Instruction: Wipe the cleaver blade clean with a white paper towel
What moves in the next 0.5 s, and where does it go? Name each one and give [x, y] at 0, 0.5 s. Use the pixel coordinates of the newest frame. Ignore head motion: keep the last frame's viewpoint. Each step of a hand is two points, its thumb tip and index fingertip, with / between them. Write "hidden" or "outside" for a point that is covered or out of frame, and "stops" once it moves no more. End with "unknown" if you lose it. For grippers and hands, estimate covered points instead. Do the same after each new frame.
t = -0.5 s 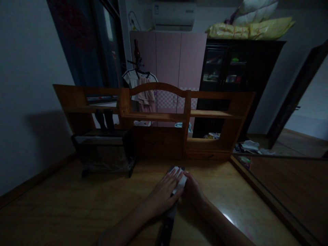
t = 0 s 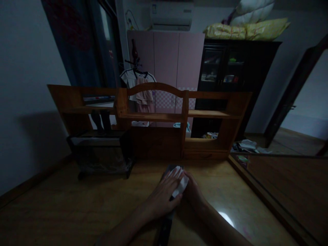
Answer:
cleaver with black handle: [168, 213] [161, 197]
white paper towel: [180, 182] [167, 167]
left hand: [181, 195]/[184, 173] [166, 178]/[172, 171]
right hand: [185, 171]/[176, 172] [172, 191]/[169, 174]

